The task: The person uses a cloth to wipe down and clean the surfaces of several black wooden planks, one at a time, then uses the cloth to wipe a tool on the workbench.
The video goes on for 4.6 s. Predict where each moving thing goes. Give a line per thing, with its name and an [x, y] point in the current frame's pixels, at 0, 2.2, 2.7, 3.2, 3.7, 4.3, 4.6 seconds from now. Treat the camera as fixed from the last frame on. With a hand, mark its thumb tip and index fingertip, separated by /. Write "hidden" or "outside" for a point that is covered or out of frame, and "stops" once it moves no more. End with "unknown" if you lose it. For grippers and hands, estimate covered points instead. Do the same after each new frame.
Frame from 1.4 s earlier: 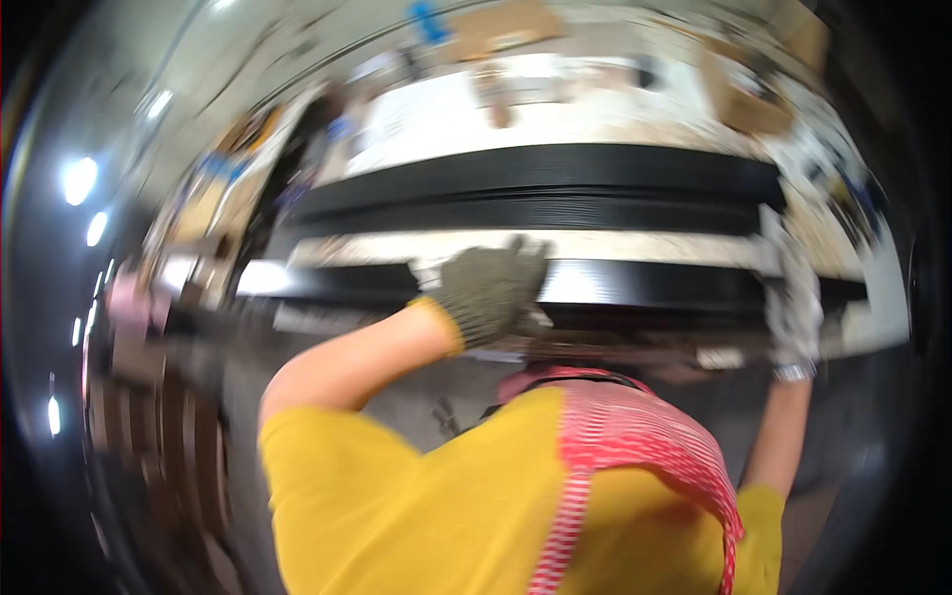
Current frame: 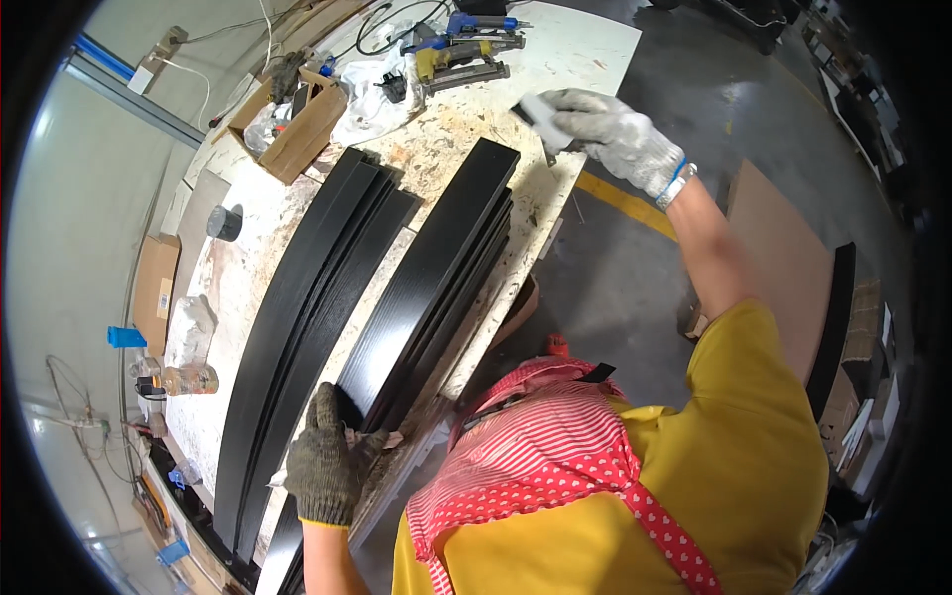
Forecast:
white sanding pad: [541, 122] [454, 239] [397, 346] [371, 369] [319, 467] [337, 459] [315, 510]
stained white cloth: [372, 443] [349, 474] [318, 543] [317, 545] [307, 569] [293, 584] [292, 583]
left hand: [373, 437]/[320, 393] [335, 462]/[286, 426] [307, 541]/[271, 514] [307, 533]/[269, 513] [294, 559]/[255, 537] [284, 579]/[257, 560] [282, 577]/[255, 559]
right hand: [568, 127]/[543, 115] [483, 243]/[483, 235] [414, 366]/[407, 365] [397, 386]/[391, 383] [345, 479]/[344, 473] [345, 474]/[343, 458] [331, 516]/[327, 506]

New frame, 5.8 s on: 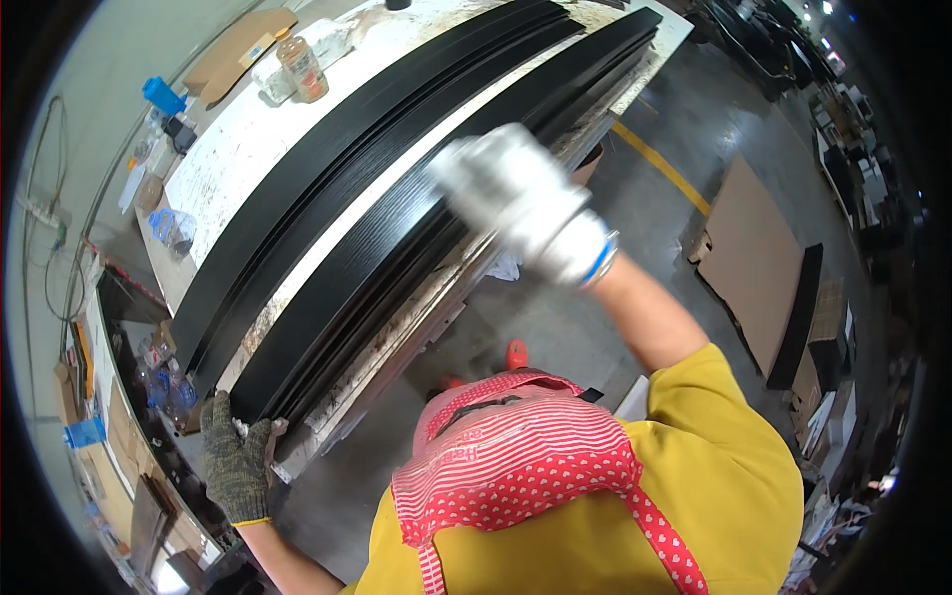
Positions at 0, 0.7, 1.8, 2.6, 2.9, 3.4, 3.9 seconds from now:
white sanding pad: [445, 170] [358, 273] [210, 472] [224, 454] [236, 430] [193, 410] [182, 455]
stained white cloth: [272, 440] [271, 420] [224, 468] [231, 469] [230, 473] [241, 485] [253, 482]
left hand: [260, 428]/[219, 396] [268, 418]/[225, 385] [233, 459]/[206, 421] [227, 458]/[206, 423] [229, 465]/[205, 427] [305, 487]/[263, 441] [310, 471]/[277, 430]
right hand: [461, 210]/[457, 194] [382, 286]/[366, 274] [235, 478]/[214, 470] [240, 472]/[229, 457] [258, 446]/[249, 433] [212, 415]/[194, 398] [187, 455]/[183, 442]

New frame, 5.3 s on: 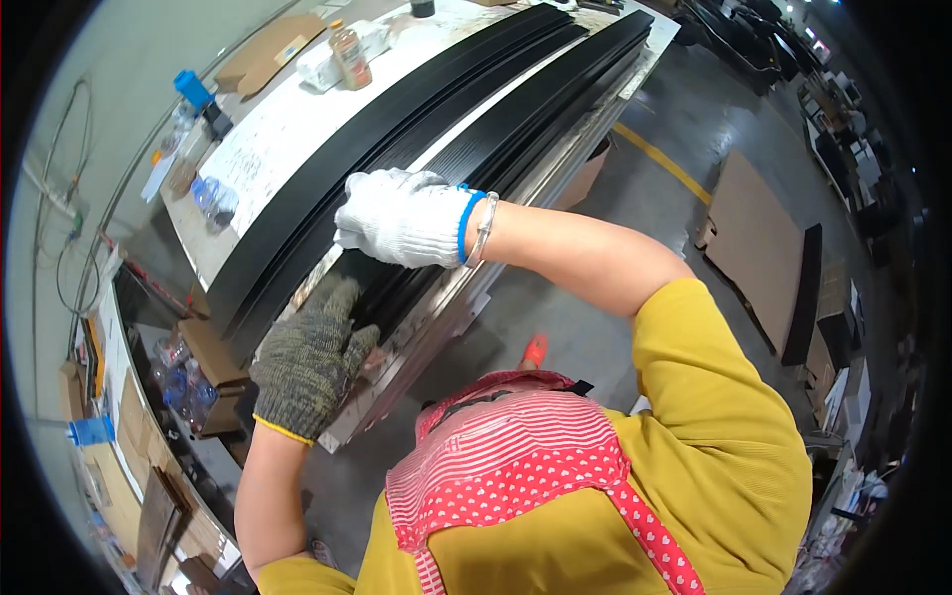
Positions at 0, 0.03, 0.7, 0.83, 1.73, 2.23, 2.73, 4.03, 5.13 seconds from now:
white sanding pad: [345, 234] [367, 210] [562, 52] [562, 48] [607, 22] [605, 15] [635, 8] [619, 13] [600, 4]
stained white cloth: [369, 364] [375, 360] [467, 209] [494, 177] [591, 87] [608, 77] [616, 77] [554, 114] [585, 100]
long black wooden plank: [491, 134] [491, 134] [491, 134] [491, 134] [491, 134] [491, 134] [491, 134] [506, 144] [510, 169]
left hand: [362, 347]/[340, 298] [365, 337]/[345, 290] [483, 185]/[466, 158] [509, 159]/[492, 134] [601, 87]/[580, 65] [612, 69]/[594, 63] [609, 66]/[595, 61] [576, 105]/[537, 78] [573, 81]/[559, 79]
right hand: [371, 220]/[377, 214] [388, 206]/[394, 201] [556, 57]/[562, 59] [560, 52]/[564, 55] [604, 23]/[606, 25] [614, 18]/[612, 21] [633, 12]/[632, 9] [629, 13]/[619, 7] [613, 5]/outside

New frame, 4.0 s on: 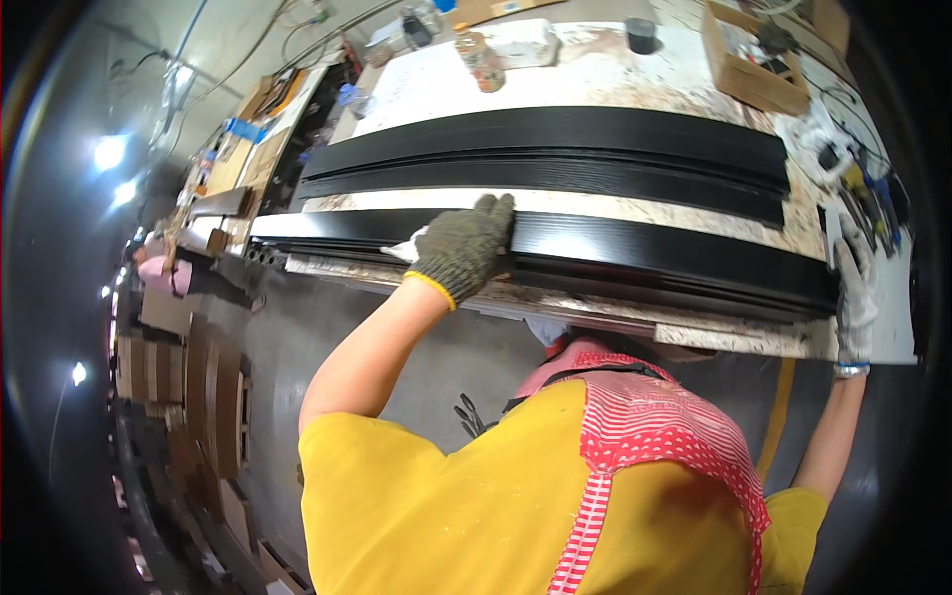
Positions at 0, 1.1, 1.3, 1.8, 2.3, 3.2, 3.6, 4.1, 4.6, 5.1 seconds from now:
white sanding pad: [831, 235] [819, 196] [805, 206] [782, 216] [888, 260] [873, 307] [844, 304] [840, 296] [808, 293] [783, 293]
stained white cloth: [408, 248] [492, 269] [491, 265] [501, 240] [492, 258] [478, 271] [478, 269] [486, 268] [400, 266] [361, 257]
long black wooden plank: [550, 235] [556, 258] [569, 258] [569, 248] [599, 242] [582, 209] stops
left hand: [506, 264]/[503, 205] [502, 239]/[509, 225] [507, 238]/[512, 224] [515, 219]/[519, 193] [503, 266]/[518, 209] [487, 258]/[507, 199] [490, 254]/[510, 197] [499, 254]/[520, 195] [405, 248]/[414, 180] [368, 243]/[381, 194]
right hand: [843, 251]/[842, 228] [834, 215]/[832, 194] [814, 215]/[816, 195] [793, 221]/[793, 202] [886, 278]/[892, 254] [869, 329]/[875, 312] [831, 329]/[846, 304] [830, 312]/[841, 303] [794, 307]/[819, 297] [769, 307]/[784, 303]

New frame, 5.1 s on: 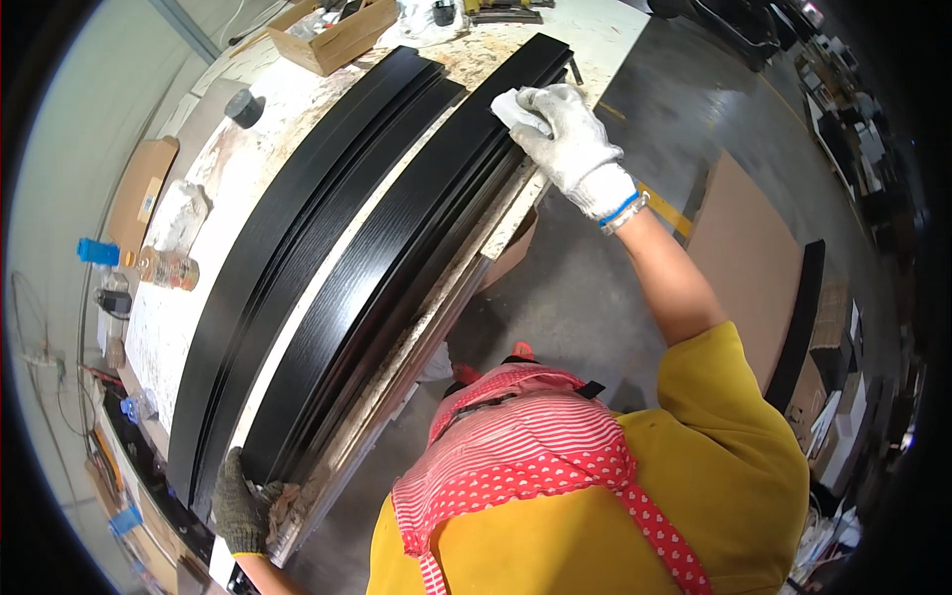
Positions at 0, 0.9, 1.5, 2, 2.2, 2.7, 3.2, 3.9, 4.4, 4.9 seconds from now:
white sanding pad: [513, 110] [353, 293] [323, 362] [283, 432] [242, 533] [237, 561] [235, 557] outside [219, 589] [204, 553]
stained white cloth: [284, 506] [259, 540] [256, 551] [250, 581] [244, 578] [241, 579] [244, 580] [262, 594] [245, 589] [244, 589]
left hand: [273, 492]/[230, 452] [246, 527]/[204, 496] [249, 542]/[212, 514] [239, 571]/[200, 547] [232, 570]/[205, 552] [230, 571]/[205, 552] [236, 574]/[208, 550] [254, 584]/[247, 573] [275, 594]/[252, 572] [270, 594]/[252, 575]
right hand: [518, 130]/[522, 114] [372, 314]/[362, 298] [338, 376]/[327, 354] [298, 444]/[278, 423] [260, 540]/[249, 534] [250, 568]/[247, 564] [250, 561]/[235, 559] outside/[232, 594] [222, 590]/[219, 585] [209, 558]/[205, 547]

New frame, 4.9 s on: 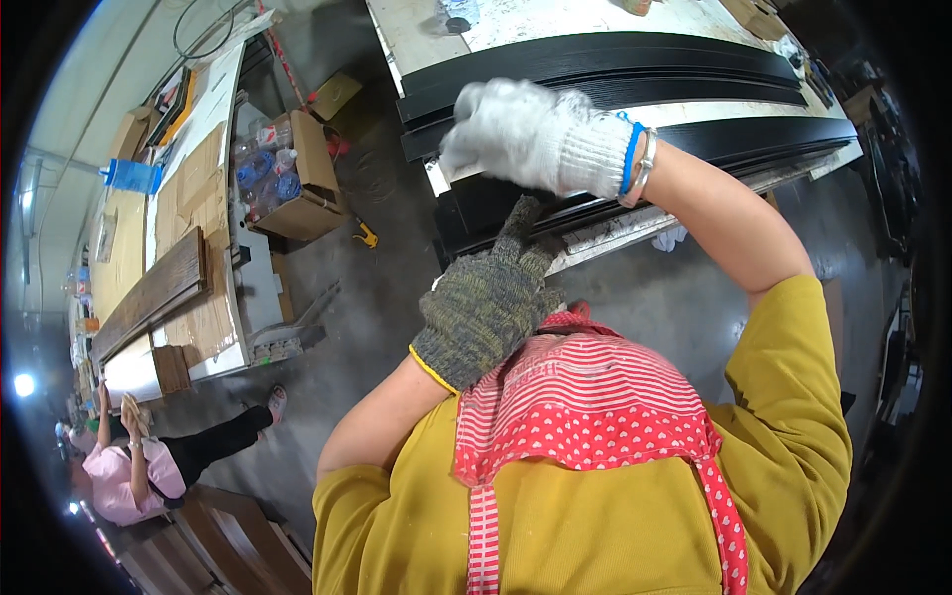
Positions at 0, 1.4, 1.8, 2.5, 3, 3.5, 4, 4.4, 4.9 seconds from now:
white sanding pad: [452, 161] [762, 108] [818, 117] [828, 115] [845, 115] [836, 101] [824, 107] [826, 108] [825, 99]
stained white cloth: [439, 283] [750, 180] [764, 160] [806, 161] [803, 167] [752, 68] [683, 94] [713, 124] [703, 132]
long black wooden plank: [602, 46] [602, 46] [602, 46] [602, 46] [602, 46] [602, 46] [639, 59] stops
left hand: [556, 298]/[551, 244] [757, 183]/[755, 144] [773, 156]/[765, 140] [804, 147]/[794, 134] [798, 149]/[789, 136] [755, 48]/[741, 46] [690, 82]/[670, 50] [716, 117]/[701, 90] [709, 124]/[692, 95]
right hand: [469, 168]/[469, 155] [767, 113]/[762, 113] [820, 118]/[819, 120] [829, 119]/[827, 114] [848, 119]/[847, 116] [843, 104]/[835, 95] [829, 111]/[825, 103] stops

